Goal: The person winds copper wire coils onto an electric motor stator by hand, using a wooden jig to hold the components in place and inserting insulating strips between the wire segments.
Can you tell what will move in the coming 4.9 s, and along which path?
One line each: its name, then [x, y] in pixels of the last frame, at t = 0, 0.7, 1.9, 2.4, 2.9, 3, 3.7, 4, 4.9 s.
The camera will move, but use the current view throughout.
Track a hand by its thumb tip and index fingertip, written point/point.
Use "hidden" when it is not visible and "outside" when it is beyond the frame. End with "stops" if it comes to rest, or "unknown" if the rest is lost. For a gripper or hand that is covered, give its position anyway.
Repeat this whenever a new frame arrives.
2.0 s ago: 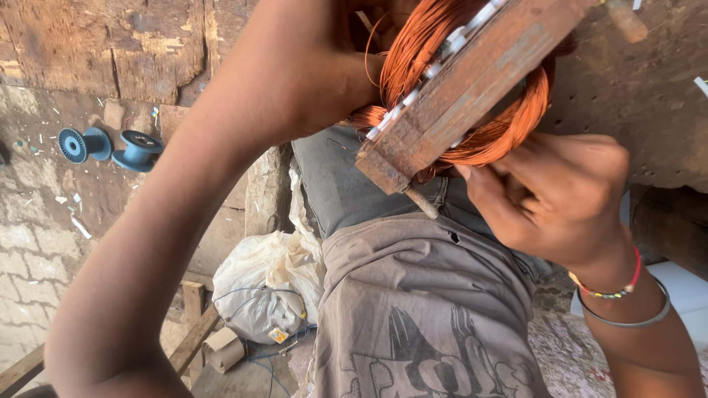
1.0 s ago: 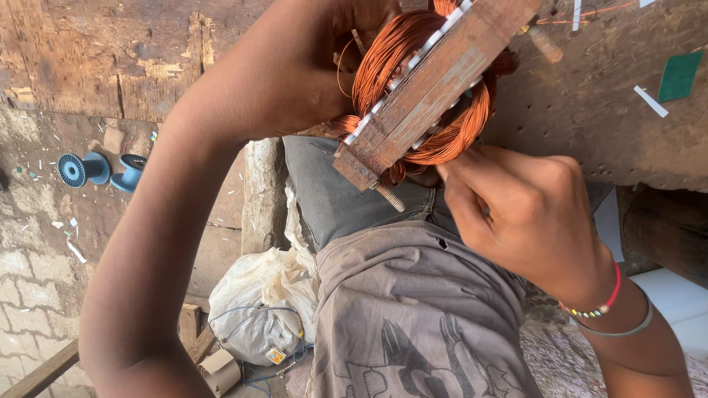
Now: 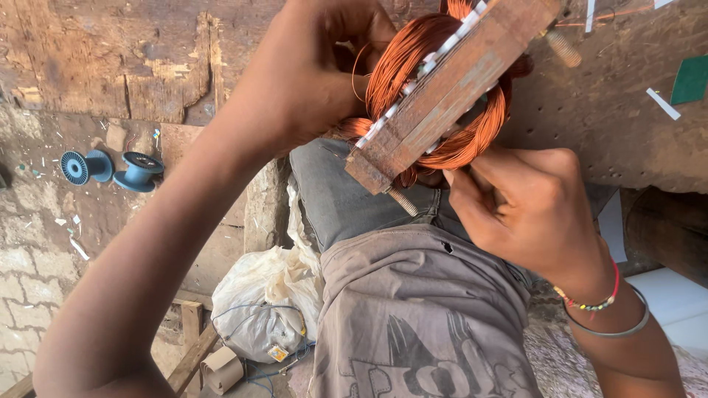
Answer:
motor stator with copper wire coils: [448, 91] [454, 88] [457, 86] [454, 88] [455, 85] [455, 83] [470, 85] [463, 83] [467, 79]
left hand: [409, 87]/[402, 67] [414, 82]/[406, 65] [395, 108]/[444, 10] [380, 109]/outside [376, 107]/[426, 19] [382, 109]/[429, 15] [387, 94]/[412, 26] [385, 79]/[410, 20] [394, 72]/[407, 19]
right hand: [459, 170]/[485, 187] [454, 171]/[449, 159] [408, 136]/[469, 132] [428, 130]/[481, 136] [508, 131]/[496, 134] [510, 126]/[494, 117] [454, 124]/[491, 130] [459, 123]/[485, 125] [470, 110]/[477, 122]

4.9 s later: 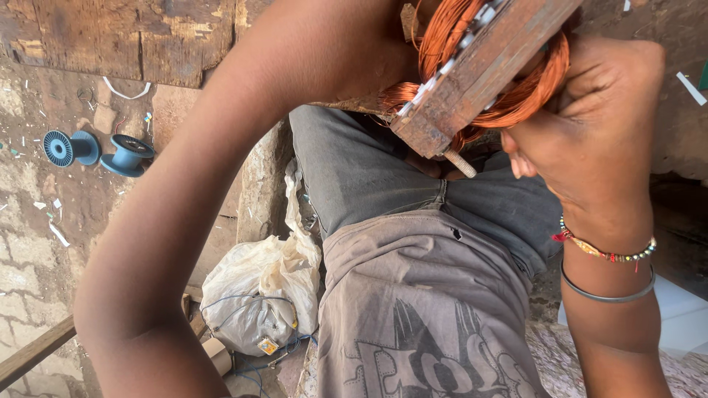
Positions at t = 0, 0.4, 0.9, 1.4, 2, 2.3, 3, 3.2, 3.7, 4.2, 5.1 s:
motor stator with copper wire coils: [489, 61] [493, 66] [496, 72] [490, 68] [497, 74] [490, 68] [487, 68] [481, 69] [489, 72] [498, 69] [503, 86]
small flat wooden stick: [408, 22] [403, 22] [397, 22] [392, 21] [402, 27] [399, 24] [411, 23] [405, 23] [409, 22] hidden hidden
left hand: [416, 55]/[432, 3] [406, 66]/[420, 8] [416, 64]/[426, 42] [433, 58]/[426, 50] [427, 69]/[426, 53] [419, 68]/[423, 41] [409, 68]/[431, 13] [406, 68]/[428, 13] [411, 64]/[418, 19] [437, 57]/[444, 21] [438, 69]/[431, 46]
right hand: [492, 89]/[499, 100] [458, 99]/[488, 76] [470, 108]/[491, 87] [487, 141]/[477, 133] [493, 150]/[496, 138] [470, 123]/[487, 117] [479, 99]/[490, 106] [509, 126]/[503, 130] [481, 111]/[507, 101] [475, 114]/[493, 100] [488, 146]/[499, 153]

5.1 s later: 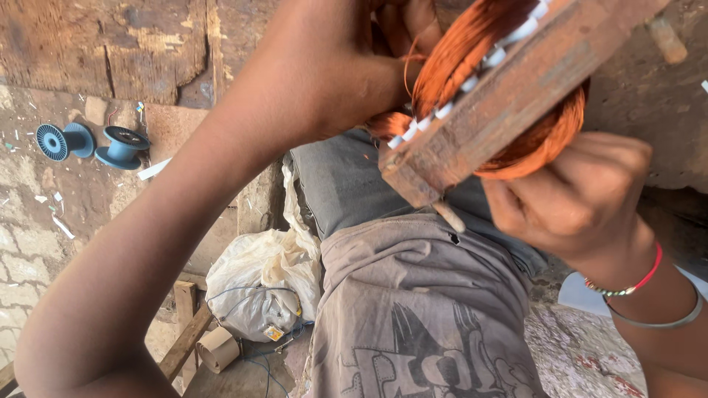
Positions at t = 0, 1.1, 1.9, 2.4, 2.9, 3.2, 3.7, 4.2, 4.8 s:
motor stator with copper wire coils: [509, 94] [517, 106] [498, 99] [503, 100] [513, 102] [515, 105] [477, 64] [484, 77] [493, 91]
small flat wooden stick: hidden hidden hidden hidden hidden hidden hidden [387, 22] [386, 37]
left hand: [435, 78]/[427, 53] [440, 92]/[423, 64] [436, 86]/[418, 72] [431, 98]/[418, 74] [434, 96]/[425, 72] [449, 103]/[431, 78] [396, 82]/[411, 48] [409, 100]/[434, 51] [402, 99]/[414, 48]
right hand: [492, 156]/[504, 165] [490, 177]/[502, 171] [478, 155]/[493, 145] [480, 154]/[489, 137] [487, 165]/[495, 140] [483, 151]/[503, 126] [532, 132]/[540, 122] [451, 127]/[492, 127] [471, 132]/[503, 140]

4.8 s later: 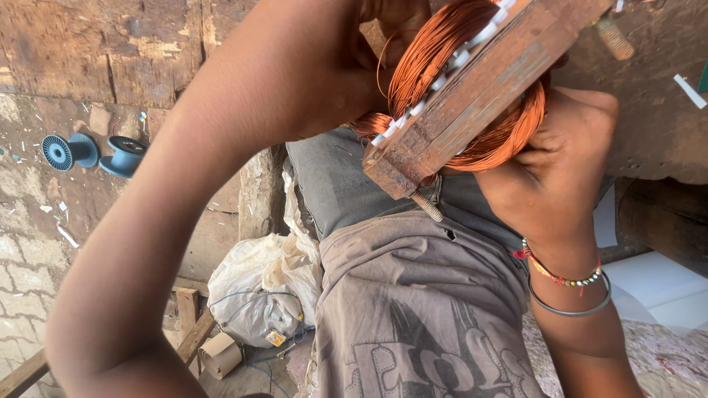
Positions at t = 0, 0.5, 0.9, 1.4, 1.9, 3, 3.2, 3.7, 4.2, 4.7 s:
motor stator with copper wire coils: [476, 88] [494, 86] [491, 84] [473, 82] [471, 78] [473, 73] [476, 71] [483, 76] [476, 77] [475, 67]
small flat wooden stick: [375, 40] [384, 36] [375, 30] [390, 42] hidden [396, 36] [396, 37] [393, 36] [393, 35] [392, 25]
left hand: [392, 97]/[401, 49] [402, 92]/[407, 52] [391, 82]/[405, 56] [378, 92]/[436, 31] [393, 86]/[426, 46] [399, 107]/[440, 44] [403, 108]/[451, 30] [400, 96]/[444, 33] [402, 96]/[461, 15] [392, 88]/[408, 42]
right hand: [457, 128]/[487, 135] [438, 134]/[480, 105] [442, 137]/[474, 111] [437, 129]/[489, 124] [474, 113]/[494, 120] [507, 121]/[495, 118] [461, 115]/[477, 107] [489, 164]/[496, 180] [476, 171]/[478, 169] [453, 189]/[446, 144]

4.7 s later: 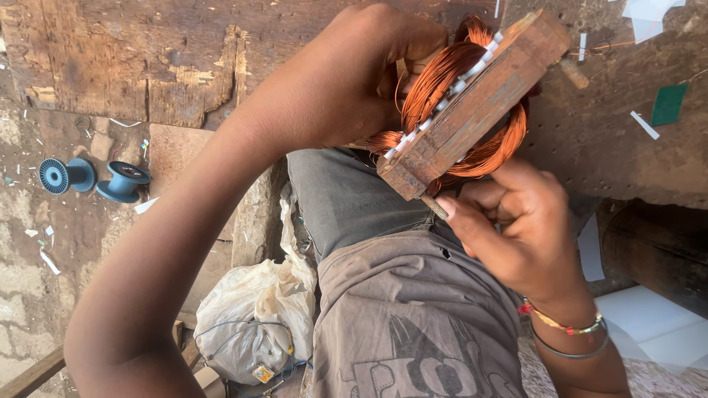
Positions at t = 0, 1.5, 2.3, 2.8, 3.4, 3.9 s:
small flat wooden stick: [400, 70] [379, 73] [373, 71] [371, 76] [376, 71] [380, 66]
left hand: [398, 120]/[413, 84] [392, 116]/[408, 88] [423, 110]/[410, 97] [422, 111]/[410, 91] [410, 108]/[408, 86] [419, 115]/[416, 88]
right hand: [451, 209]/[445, 169] [436, 154]/[473, 148] [444, 160]/[466, 148] [474, 166]/[473, 167] [490, 158]/[487, 154] [459, 163]/[459, 163]

